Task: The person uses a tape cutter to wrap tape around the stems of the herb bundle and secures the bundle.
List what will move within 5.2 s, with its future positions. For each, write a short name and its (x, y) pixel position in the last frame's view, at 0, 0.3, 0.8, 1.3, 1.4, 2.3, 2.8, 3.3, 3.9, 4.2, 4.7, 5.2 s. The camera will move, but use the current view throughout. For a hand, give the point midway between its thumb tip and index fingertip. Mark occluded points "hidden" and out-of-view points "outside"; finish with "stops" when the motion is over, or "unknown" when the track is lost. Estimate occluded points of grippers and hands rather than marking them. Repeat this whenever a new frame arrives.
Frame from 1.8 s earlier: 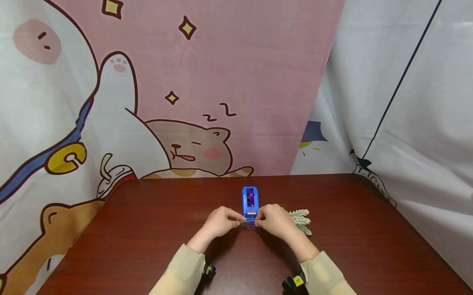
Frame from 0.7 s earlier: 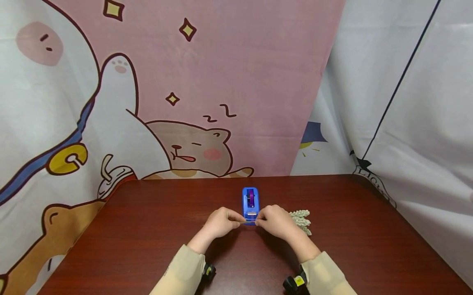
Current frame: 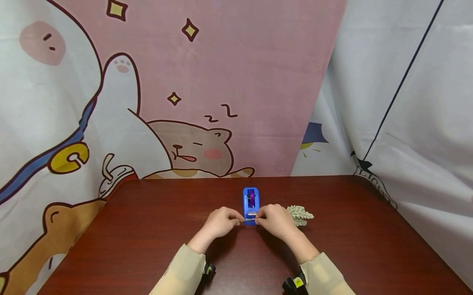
left hand: (246, 222) (246, 222) (247, 223) (245, 212) (245, 207) (253, 195) stops

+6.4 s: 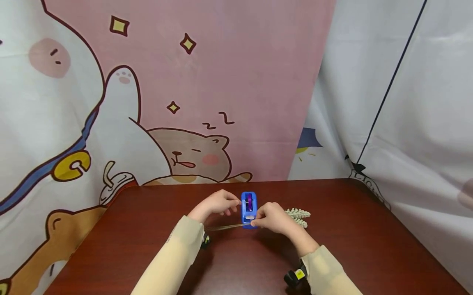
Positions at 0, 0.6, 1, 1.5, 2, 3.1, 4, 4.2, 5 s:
left hand: (245, 204) (247, 217) (246, 219) (243, 217) stops
right hand: (259, 226) (260, 220) (261, 220) (258, 214) (257, 216) (256, 215) (255, 210) (256, 211) (258, 214)

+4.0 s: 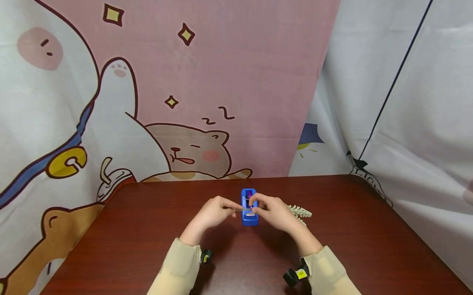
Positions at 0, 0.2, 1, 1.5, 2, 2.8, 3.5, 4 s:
pale green herb bundle with long stems: (297, 212) (297, 213) (298, 212) (303, 210) (309, 214) (305, 231) stops
left hand: (243, 211) (242, 210) (245, 211) (243, 216) (232, 224) (229, 239) (227, 244) (227, 245)
right hand: (256, 208) (256, 209) (258, 212) (261, 214) (267, 220) (266, 238) (263, 244) (263, 245)

